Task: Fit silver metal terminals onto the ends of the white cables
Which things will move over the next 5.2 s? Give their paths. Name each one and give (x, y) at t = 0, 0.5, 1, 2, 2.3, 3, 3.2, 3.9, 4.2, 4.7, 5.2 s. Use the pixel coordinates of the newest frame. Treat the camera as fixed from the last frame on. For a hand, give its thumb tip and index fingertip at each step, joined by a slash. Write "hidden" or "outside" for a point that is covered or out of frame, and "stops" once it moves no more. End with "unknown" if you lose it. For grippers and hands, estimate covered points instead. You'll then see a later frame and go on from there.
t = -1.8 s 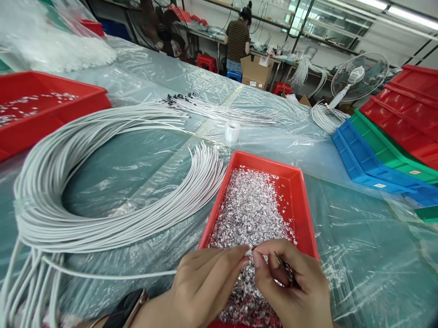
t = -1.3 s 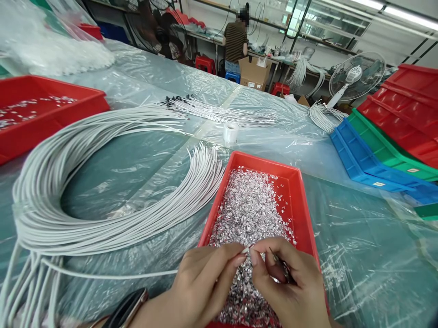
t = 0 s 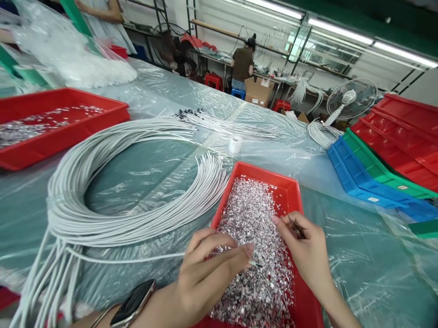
small dark thread snips: (296, 229) (305, 217) (313, 208) (301, 234) (293, 236) (276, 239) (273, 240) (274, 245) (275, 245) (271, 245) (267, 250)
white cable: (123, 261) outside hidden hidden hidden hidden hidden hidden hidden hidden hidden
white cable: hidden hidden hidden (177, 239) (173, 244) (157, 244) (157, 246) (153, 247) (151, 248) (148, 252) (146, 253)

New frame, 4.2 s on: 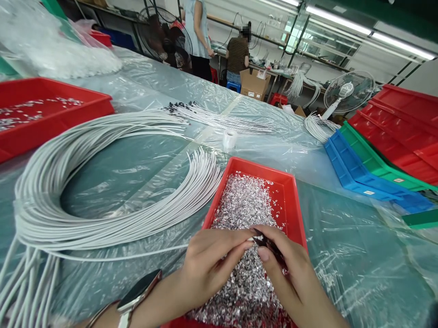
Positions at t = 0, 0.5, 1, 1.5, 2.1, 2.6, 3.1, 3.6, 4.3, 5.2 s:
small dark thread snips: (269, 246) (265, 246) (260, 252) (294, 260) (293, 264) (296, 257) (294, 254) (287, 245) (296, 255) (285, 268)
white cable: (123, 257) (118, 263) (115, 264) (119, 265) (137, 252) (151, 246) (160, 242) (157, 247) (139, 257) (132, 261)
left hand: (247, 245)/(255, 240) (238, 259)/(259, 246) (235, 251)/(246, 251) (243, 247)/(253, 239) (246, 258)/(261, 248) (246, 269)/(265, 259) (245, 273)/(272, 263) (251, 261)/(270, 260) (247, 243)/(249, 243) (252, 249)/(251, 249)
right hand: (260, 253)/(250, 228) (256, 253)/(248, 225) (255, 263)/(246, 233) (267, 256)/(265, 229) (278, 261)/(271, 258) (270, 257)/(277, 270) (269, 265)/(275, 267) (262, 260)/(269, 264) (266, 246)/(271, 248) (263, 254)/(263, 257)

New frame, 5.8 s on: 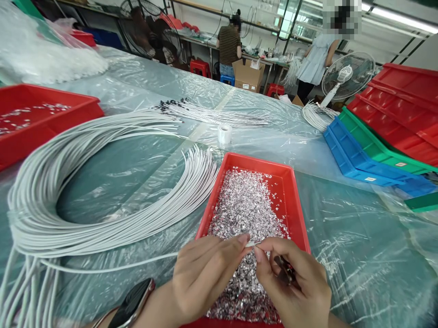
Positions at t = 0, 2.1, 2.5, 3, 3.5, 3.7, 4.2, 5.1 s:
small dark thread snips: (285, 269) (291, 214) (337, 214) (309, 219) (272, 238) (275, 237) (263, 241) (259, 247)
white cable: hidden hidden hidden (128, 261) (139, 254) stops
left hand: (240, 253)/(244, 250) outside/(60, 307) (205, 206)/(205, 197) (213, 193)/(222, 203) (233, 229)/(239, 236) (228, 232)/(240, 239) (230, 243)/(235, 260) (227, 245)/(238, 255)
right hand: (262, 253)/(258, 256) (274, 208)/(284, 221) (313, 204)/(315, 216) (288, 210)/(301, 227) (252, 238)/(253, 240) (256, 239)/(253, 236) (251, 247)/(244, 243) (244, 253)/(234, 248)

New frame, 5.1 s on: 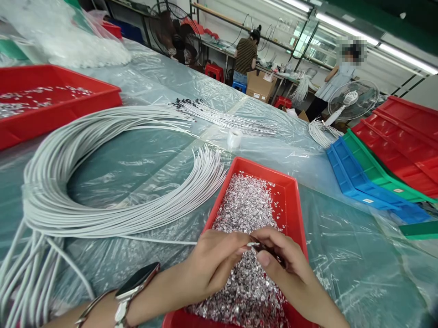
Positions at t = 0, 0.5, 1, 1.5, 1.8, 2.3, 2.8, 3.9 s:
small dark thread snips: (268, 251) (269, 259) (260, 257) (279, 247) (285, 250) (289, 249) (286, 246) (286, 246)
left hand: (237, 245)/(246, 256) (241, 253)/(254, 254) (238, 255)/(251, 263) (234, 250)/(242, 260) (242, 252)/(245, 267) (243, 257)/(247, 274) (246, 252)/(241, 278) (248, 246)/(243, 257)
right hand: (254, 254)/(244, 248) (256, 267)/(246, 245) (254, 267)/(243, 247) (253, 253)/(250, 240) (255, 254)/(256, 253) (255, 271)/(267, 264) (257, 258)/(267, 260) (258, 247)/(257, 255)

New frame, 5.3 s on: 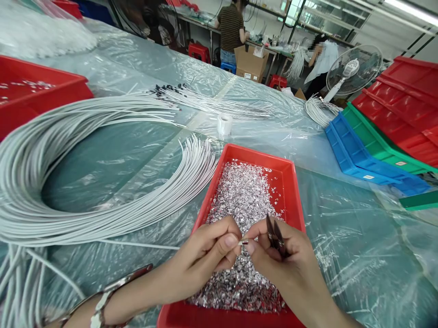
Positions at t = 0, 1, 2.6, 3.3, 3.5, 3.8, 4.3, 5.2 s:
small dark thread snips: (276, 237) (287, 263) (310, 202) (327, 217) (326, 218) (322, 218) (281, 230) (247, 224)
white cable: hidden hidden hidden hidden hidden (108, 244) (127, 242) (123, 240)
left hand: (236, 234)/(231, 257) (250, 291)/(248, 312) (81, 292)/(89, 276) (191, 212)/(189, 204) (193, 214)/(189, 210) (181, 195)/(187, 207) (226, 203)/(234, 203) (226, 224)/(232, 232)
right hand: (246, 245)/(247, 249) (258, 271)/(255, 272) (289, 206)/(291, 204) (301, 209)/(313, 224) (302, 210)/(305, 224) (296, 212)/(299, 225) (259, 225)/(261, 235) (242, 224)/(231, 231)

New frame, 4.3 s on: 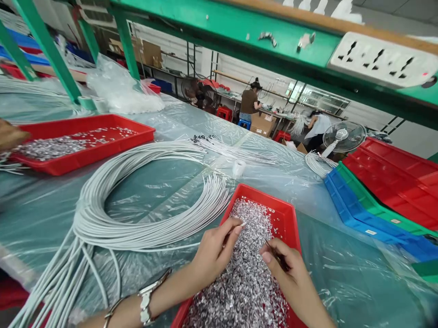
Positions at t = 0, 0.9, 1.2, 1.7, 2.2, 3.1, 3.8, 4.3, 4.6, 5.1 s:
small dark thread snips: (279, 258) (253, 248) (252, 248) (254, 253) (254, 254) (253, 258) (266, 254) (269, 256) (268, 254) (267, 253)
white cable: (168, 249) (171, 243) (172, 243) (172, 242) (172, 243) (174, 239) (175, 242) (176, 242) stops
left hand: (238, 230)/(243, 233) (237, 246)/(241, 254) (240, 249)/(240, 257) (239, 253)/(243, 256) (238, 256)/(242, 260) (235, 254)/(241, 259) (237, 259)/(241, 268) (240, 262)/(244, 272) stops
right hand: (262, 250)/(263, 262) (250, 247)/(240, 254) (250, 249)/(241, 257) (247, 257)/(241, 254) (245, 255)/(239, 263) (247, 259)/(238, 267) (245, 260)/(246, 259) (245, 276)/(251, 267) (244, 285)/(253, 267) (245, 278)/(254, 270)

